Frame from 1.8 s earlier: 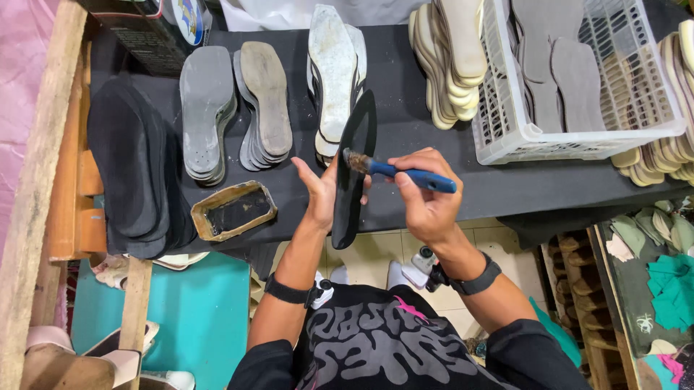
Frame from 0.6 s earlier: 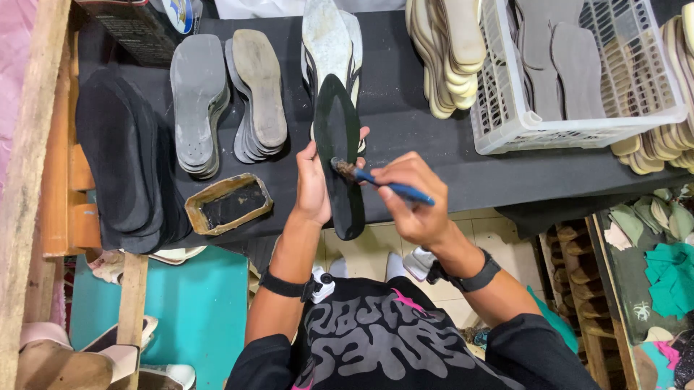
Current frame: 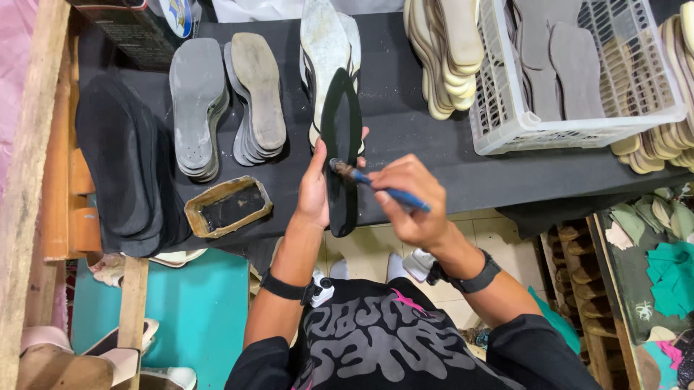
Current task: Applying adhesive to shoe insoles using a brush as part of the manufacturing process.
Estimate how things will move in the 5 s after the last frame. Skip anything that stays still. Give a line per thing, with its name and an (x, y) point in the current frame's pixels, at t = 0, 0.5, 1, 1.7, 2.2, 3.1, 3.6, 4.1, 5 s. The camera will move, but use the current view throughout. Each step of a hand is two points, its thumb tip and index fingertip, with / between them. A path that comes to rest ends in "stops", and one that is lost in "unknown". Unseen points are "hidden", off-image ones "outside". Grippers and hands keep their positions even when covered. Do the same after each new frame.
black insole: (342, 153) (332, 140) (324, 138) (319, 138) (324, 131) (314, 133) (328, 147) (337, 163) (355, 177)
blue-handled glue brush: (378, 186) (383, 197) (370, 240) (373, 243) (373, 217) (395, 229) (385, 215) (384, 247) (403, 224)
left hand: (316, 138)/(352, 124) (302, 128)/(347, 115) (293, 120)/(342, 110) (284, 118)/(340, 109) (287, 114)/(342, 104) (278, 125)/(332, 107) (291, 139)/(349, 123) (300, 152)/(354, 138) (321, 165)/(371, 156)
right hand: (378, 193)/(379, 186) (379, 209)/(380, 201) (369, 247)/(365, 238) (371, 252)/(370, 245) (372, 227)/(374, 221) (394, 235)/(390, 228) (381, 225)/(383, 220) (385, 254)/(383, 247) (402, 228)/(401, 221)

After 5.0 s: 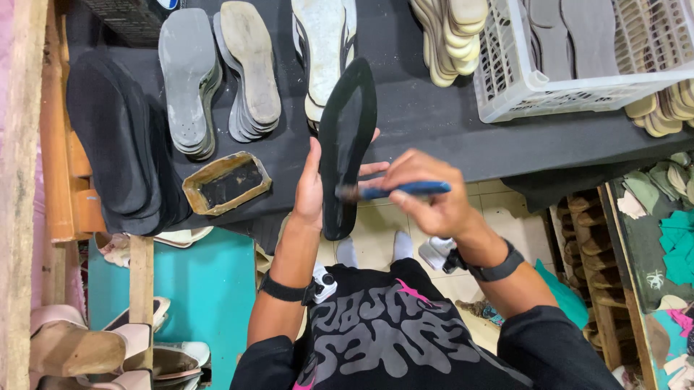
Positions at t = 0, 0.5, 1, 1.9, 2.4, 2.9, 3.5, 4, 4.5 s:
black insole: (345, 148) (331, 147) (348, 152) (350, 157) (396, 154) (456, 151) (483, 152) (482, 149) (487, 155)
blue-handled glue brush: (393, 191) (369, 235) (398, 145) (393, 173) (499, 107) (558, 126) (594, 129) (588, 158) (586, 152)
left hand: (308, 137)/(361, 126) (298, 134)/(349, 122) (315, 140)/(367, 133) (325, 143)/(364, 143) (373, 138)/(411, 143) (437, 132)/(464, 132) (465, 134)/(488, 133) (462, 135)/(488, 138) (469, 139)/(493, 140)
right hand: (392, 195)/(391, 188) (365, 244)/(362, 237) (390, 163)/(391, 155) (391, 189)/(391, 177) (491, 114)/(499, 102) (554, 131)/(558, 121) (590, 135)/(597, 125) (584, 169)/(590, 158) (578, 166)/(591, 157)

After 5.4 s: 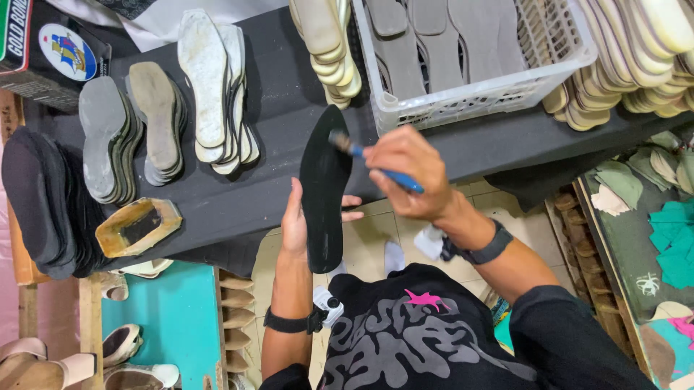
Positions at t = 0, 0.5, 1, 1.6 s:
black insole: (324, 188) (330, 188) (335, 188) (341, 192)
blue-handled glue brush: (376, 163) (373, 196) (367, 216) (373, 191)
left hand: (291, 179)/(338, 170) (300, 176)/(343, 169) (306, 178)/(343, 174) (312, 182)/(350, 173)
right hand: (371, 174)/(373, 165) (377, 201)/(373, 193) (369, 231)/(363, 222) (371, 211)/(369, 200)

